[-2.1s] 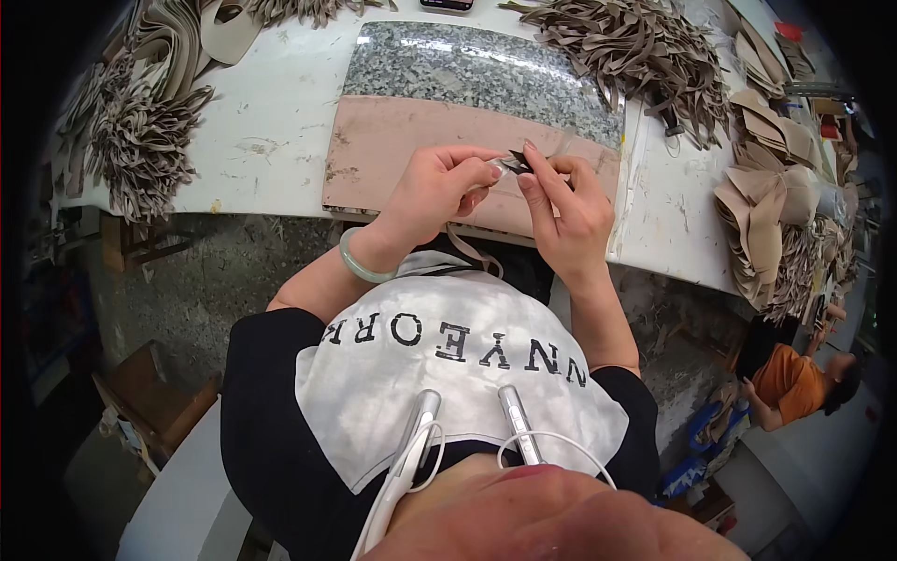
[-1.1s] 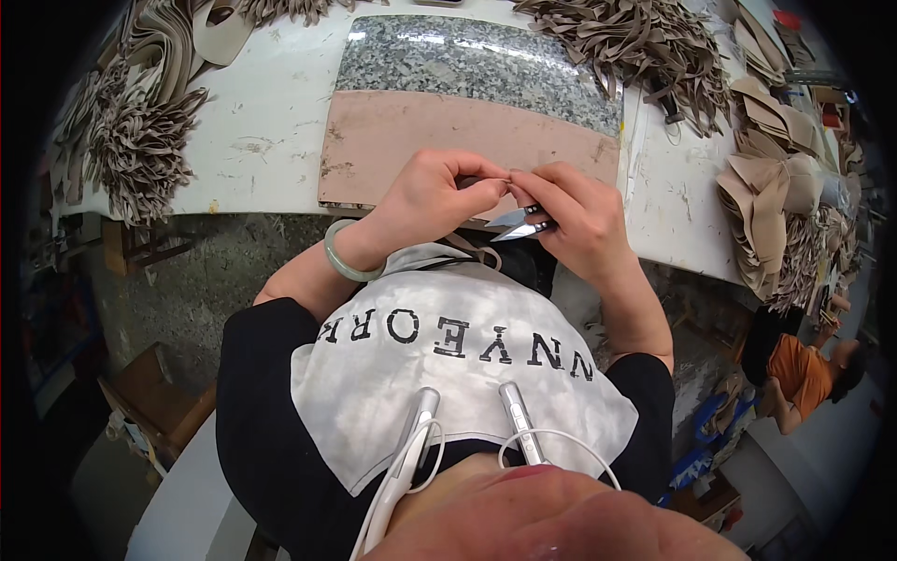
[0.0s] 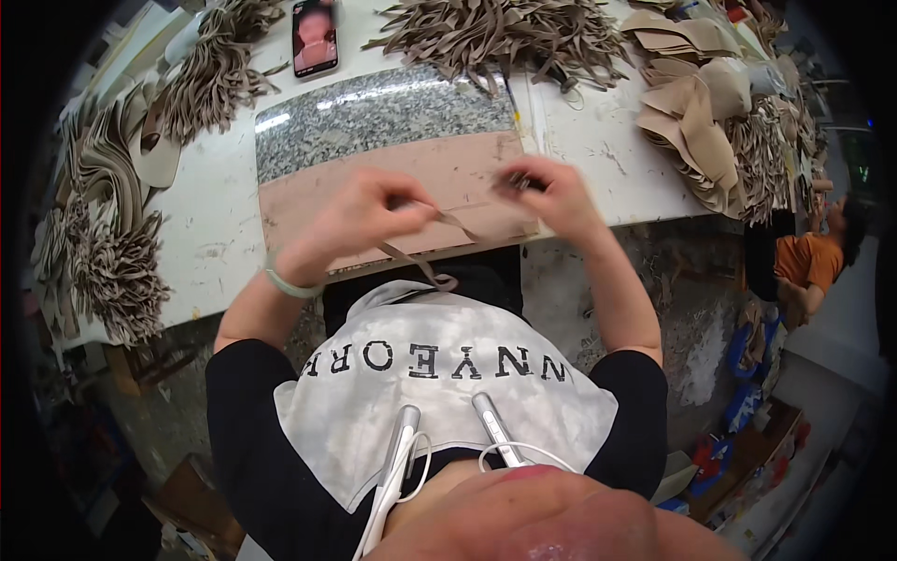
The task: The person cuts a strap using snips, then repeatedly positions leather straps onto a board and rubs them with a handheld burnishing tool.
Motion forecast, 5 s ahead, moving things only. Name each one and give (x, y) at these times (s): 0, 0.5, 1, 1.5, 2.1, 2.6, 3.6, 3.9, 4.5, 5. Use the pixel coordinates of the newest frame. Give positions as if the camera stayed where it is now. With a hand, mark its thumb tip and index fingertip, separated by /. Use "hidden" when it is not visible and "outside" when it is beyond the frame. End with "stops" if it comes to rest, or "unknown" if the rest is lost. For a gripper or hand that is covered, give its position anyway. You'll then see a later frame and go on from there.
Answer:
black thread snips: (521, 182) (632, 137) stops
wooden-handled burnishing hammer: (556, 73) (556, 73) (586, 31) (467, 133) (471, 118) (425, 186) (376, 190) (373, 191) (380, 182) (367, 176)
thin beige leather strap: (429, 213) (351, 161) (374, 182) (371, 195) (352, 199) (347, 206) (334, 216) (332, 221) (325, 236) (322, 225)
left hand: (427, 215)/(428, 215) (340, 164)/(344, 166) (428, 182)/(431, 172) (431, 210)/(435, 201) (427, 192)/(428, 183) (419, 189)/(417, 184) (409, 204)/(407, 197) (406, 204)/(402, 196) (402, 206)/(399, 197) (397, 206)/(396, 200)
right hand: (504, 186)/(496, 176) (553, 96)/(569, 70) (605, 6)/(610, 2) (458, 94)/(458, 79) (495, 118)/(483, 82) (443, 171)/(452, 152) (406, 175)/(423, 173) (401, 181)/(414, 181) (406, 178)/(423, 174) (400, 171)/(416, 168)

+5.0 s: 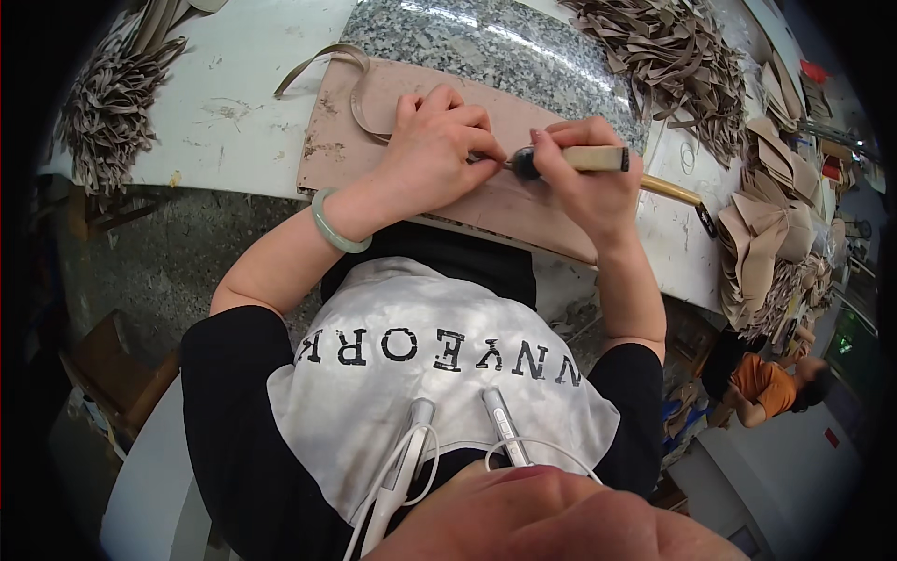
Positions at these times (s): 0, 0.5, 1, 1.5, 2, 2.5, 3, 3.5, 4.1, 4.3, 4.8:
wooden-handled burnishing hammer: (577, 160) (564, 170) (563, 165) (583, 160) (555, 156) (551, 154) (561, 147) (538, 152) (546, 144) (534, 138) (533, 145)
thin beige leather strap: (388, 139) (388, 140) (387, 140) (385, 136) (383, 134) (382, 133) (381, 131) (377, 130) (379, 128) (377, 127) (371, 123)
left hand: (488, 164)/(492, 158) (486, 163)/(484, 160) (482, 165)/(481, 159) (478, 163)/(478, 158) (474, 161)/(474, 153) (472, 161)/(474, 155) (473, 156)/(472, 153) (469, 154)/(462, 149) (470, 158)/(462, 151) (469, 156)/(459, 150) (458, 157)/(451, 154)
right hand: (531, 138)/(552, 148) (520, 145)/(543, 156) (518, 142)/(542, 145) (530, 136)/(556, 144) (507, 136)/(530, 143) (501, 137)/(524, 142) (503, 131)/(528, 131) (490, 134)/(512, 138) (491, 134)/(518, 132) (489, 129)/(515, 133) (482, 134)/(506, 135)

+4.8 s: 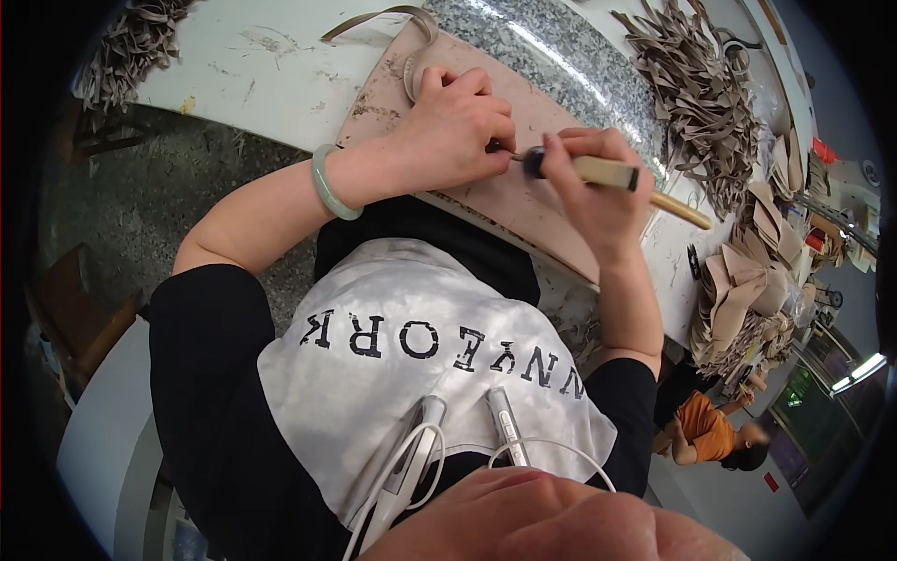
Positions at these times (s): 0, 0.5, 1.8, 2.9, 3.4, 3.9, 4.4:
wooden-handled burnishing hammer: (586, 170) (576, 170) (665, 233) (625, 237) (662, 228) (595, 134) (597, 143)
thin beige leather strap: (413, 100) (428, 44) hidden outside stops
thin beige leather strap: hidden hidden hidden hidden (552, 135) (528, 141) (526, 141)
right hand: (540, 145)/(564, 153) (532, 139)/(556, 149) (663, 203)/(665, 215) (611, 203)/(616, 214) (650, 190)/(652, 199) (553, 107)/(577, 123) (556, 116)/(575, 130)

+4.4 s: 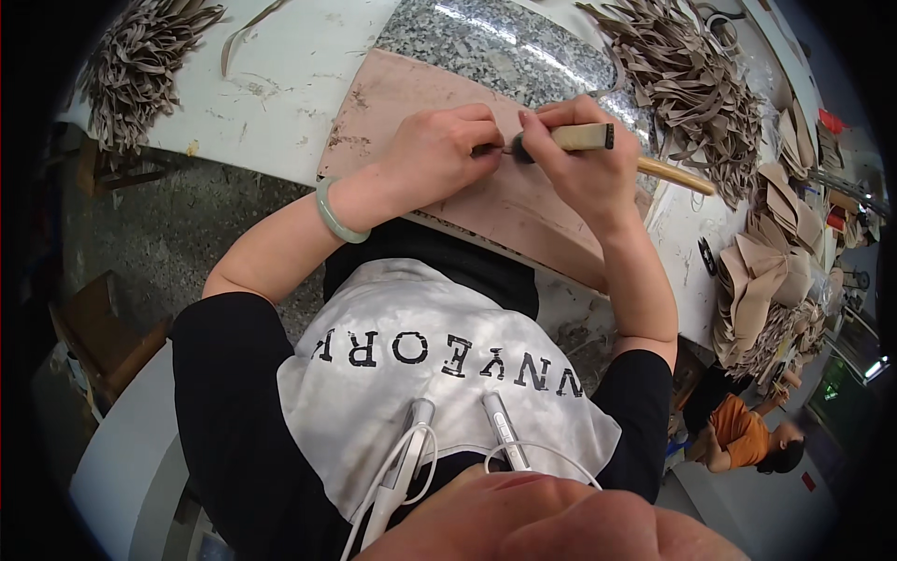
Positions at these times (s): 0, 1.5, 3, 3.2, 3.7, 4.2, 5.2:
wooden-handled burnishing hammer: (568, 139) (551, 142) (545, 139) (537, 131) (519, 124) (543, 123) (538, 135)
thin beige leather strap: (503, 149) (482, 148) (473, 146) (469, 143) stops
left hand: (494, 153)/(495, 144) (469, 149)/(469, 139) (466, 150)/(462, 142) (463, 152)/(461, 144) (456, 156)/(455, 145) (457, 154)/(467, 141) (464, 145)/(462, 141)
right hand: (522, 118)/(543, 129) (502, 127)/(523, 133) (490, 124)/(511, 126) (485, 120)/(509, 121) (469, 115)/(491, 115) (492, 106)/(515, 106) (488, 128)/(507, 127)

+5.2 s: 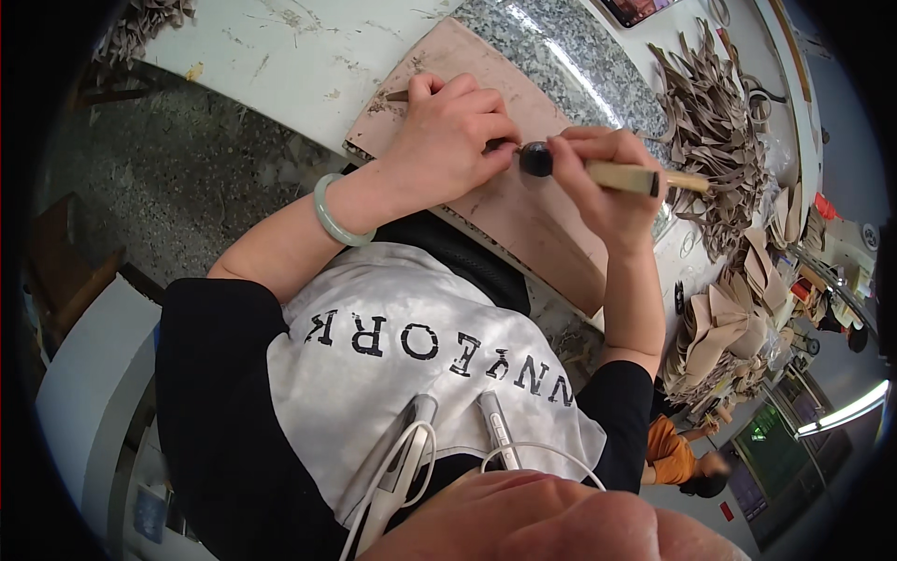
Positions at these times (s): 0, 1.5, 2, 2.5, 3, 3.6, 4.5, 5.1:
wooden-handled burnishing hammer: (596, 173) (576, 157) (562, 152) (631, 196) (630, 256) (619, 261) (664, 287) (625, 166)
thin beige leather strap: (516, 151) (501, 139) (488, 139) (541, 125) outside outside stops
thin beige leather strap: hidden hidden hidden hidden hidden hidden (620, 150) (556, 153)
left hand: (507, 148)/(507, 144) (495, 148)/(491, 140) (483, 145)/(481, 138) (481, 103)/(483, 93) outside (666, 89)/(669, 75) (615, 154)/(615, 146) (541, 153)/(555, 144)
right hand: (548, 147)/(569, 153) (527, 128)/(553, 140) (513, 124)/(539, 133) (601, 167)/(615, 173) (630, 231)/(632, 241) (610, 228)/(613, 234) (658, 253)/(658, 262) (594, 132)/(608, 146)

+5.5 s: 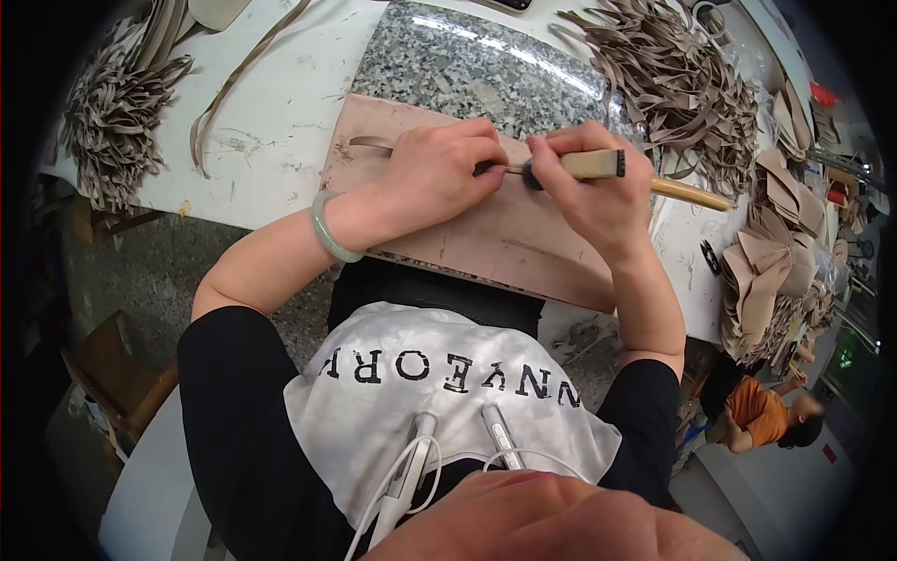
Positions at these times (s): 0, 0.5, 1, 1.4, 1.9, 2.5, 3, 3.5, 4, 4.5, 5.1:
wooden-handled burnishing hammer: (577, 165) (569, 167) (559, 166) (543, 167) (548, 159) (554, 159) (535, 156) (528, 136) (545, 145) (531, 161) (532, 145)
thin beige leather strap: (510, 168) (499, 168) (493, 163) (486, 170) (483, 162) (483, 163) (476, 158) (474, 158) (480, 161) (481, 159) (470, 153)
left hand: (496, 170)/(499, 161) (484, 173)/(489, 160) (476, 163)/(481, 154) (468, 166)/(472, 161) (467, 162)/(469, 158) (470, 163)/(460, 164) (468, 160)/(458, 159) (456, 160)/(452, 155) (466, 162)/(456, 157) (464, 153)/(459, 147) (453, 154)/(453, 152)
right hand: (530, 143)/(550, 154) (522, 144)/(540, 155) (512, 139)/(535, 149) (500, 143)/(516, 151) (497, 142)/(516, 147) (503, 143)/(523, 143) (485, 137)/(504, 141) (475, 126)/(498, 132) (494, 130)/(515, 135) (484, 142)/(500, 147) (475, 133)/(499, 135)

